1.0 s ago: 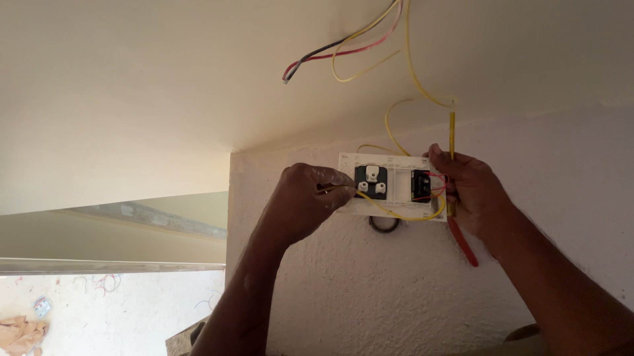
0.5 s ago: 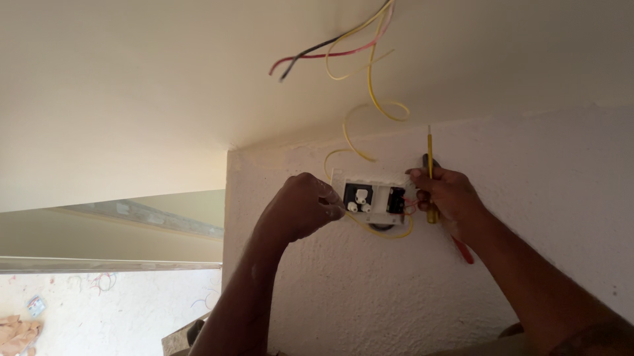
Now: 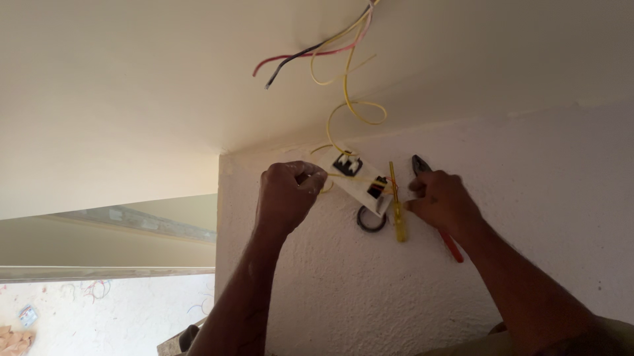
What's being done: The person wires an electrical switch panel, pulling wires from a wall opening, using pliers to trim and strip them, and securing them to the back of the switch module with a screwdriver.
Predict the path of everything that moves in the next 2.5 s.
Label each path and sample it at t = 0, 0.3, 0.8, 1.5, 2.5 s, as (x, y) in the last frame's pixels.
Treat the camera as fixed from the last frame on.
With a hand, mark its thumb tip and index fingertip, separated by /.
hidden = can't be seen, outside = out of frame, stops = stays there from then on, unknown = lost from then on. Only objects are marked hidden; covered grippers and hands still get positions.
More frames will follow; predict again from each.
red-handled pliers: (435, 206) (431, 202) (396, 199) (351, 206) (350, 214)
yellow wire: (345, 178) (344, 164) (342, 159) (354, 166) (355, 165)
left hand: (321, 174)/(318, 170) (320, 166)/(316, 165) (321, 161)/(315, 159) (325, 167)/(324, 171) (320, 175)/(326, 174)
right hand: (402, 208)/(413, 188) (418, 221)/(444, 189) (389, 213)/(378, 216) (347, 220)/(354, 235) (343, 206)/(344, 227)

